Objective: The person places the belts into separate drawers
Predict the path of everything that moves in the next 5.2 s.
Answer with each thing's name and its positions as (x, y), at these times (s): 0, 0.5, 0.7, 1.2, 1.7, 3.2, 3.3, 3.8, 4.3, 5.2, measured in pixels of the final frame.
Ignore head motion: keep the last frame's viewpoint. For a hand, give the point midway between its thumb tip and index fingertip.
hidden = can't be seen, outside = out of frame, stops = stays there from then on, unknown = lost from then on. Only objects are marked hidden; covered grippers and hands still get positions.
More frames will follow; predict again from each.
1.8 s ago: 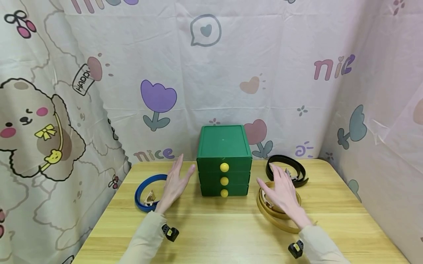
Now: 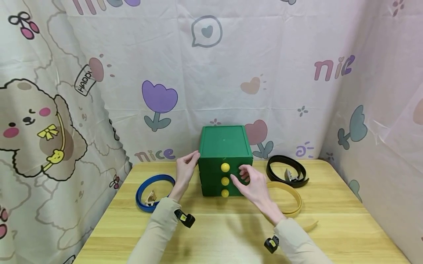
green top drawer with yellow knob: (225, 165) (225, 165) (225, 165) (225, 165) (225, 165) (225, 170) (225, 171) (226, 172) (226, 174) (226, 177)
right hand: (231, 175) (225, 174) (223, 174) (221, 172) (220, 171) (220, 179) (220, 180) (221, 183) (221, 186) (221, 191)

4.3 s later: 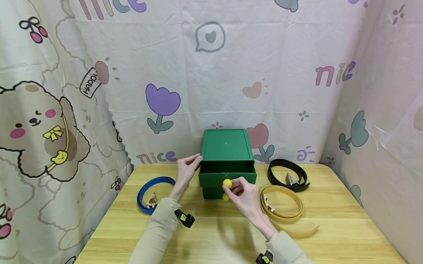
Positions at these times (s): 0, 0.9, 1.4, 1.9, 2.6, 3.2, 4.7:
green top drawer with yellow knob: (227, 177) (227, 179) (227, 181) (227, 182) (228, 184) stops
right hand: (222, 189) (223, 194) (223, 197) (223, 201) (223, 207) (223, 211) (227, 216)

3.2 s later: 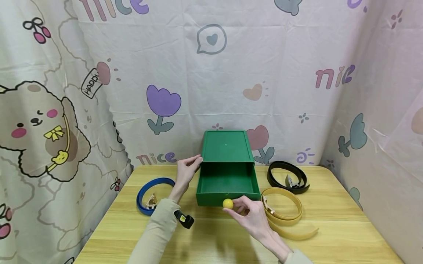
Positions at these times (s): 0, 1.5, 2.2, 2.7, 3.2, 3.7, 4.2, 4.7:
right hand: (223, 212) (227, 217) (260, 205) (274, 203) (272, 216) (270, 222) (272, 223) (278, 224)

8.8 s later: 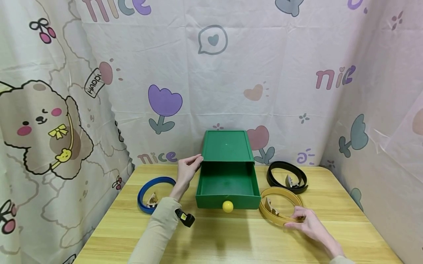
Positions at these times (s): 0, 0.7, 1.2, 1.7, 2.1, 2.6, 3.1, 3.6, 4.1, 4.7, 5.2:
coiled yellow belt: (282, 206) (282, 202) (284, 196) (285, 188) (287, 181) (287, 174) (282, 171) (274, 169) (261, 170) (246, 173) (237, 176)
right hand: (284, 227) (285, 224) (288, 219) (292, 211) (294, 202) (295, 194) (291, 191) (286, 188) (275, 188) (260, 188) (250, 189)

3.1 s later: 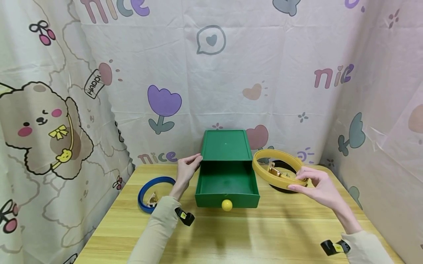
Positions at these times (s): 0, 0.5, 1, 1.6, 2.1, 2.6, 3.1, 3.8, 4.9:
coiled yellow belt: (280, 169) (272, 168) (259, 169) (244, 172) (236, 175) (232, 178) (230, 177) stops
right hand: (290, 189) (284, 187) (273, 187) (258, 186) (248, 188) (242, 190) (239, 188) (234, 189) (233, 192)

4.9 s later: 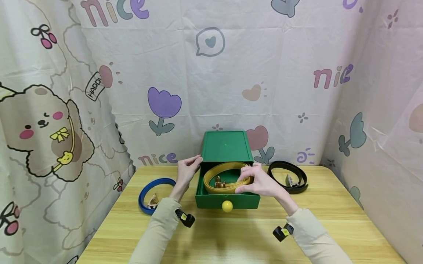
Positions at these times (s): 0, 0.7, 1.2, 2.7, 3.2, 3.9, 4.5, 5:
right hand: (233, 193) (233, 196) (234, 195) (232, 193) (232, 184) (235, 181) (231, 194) (226, 206)

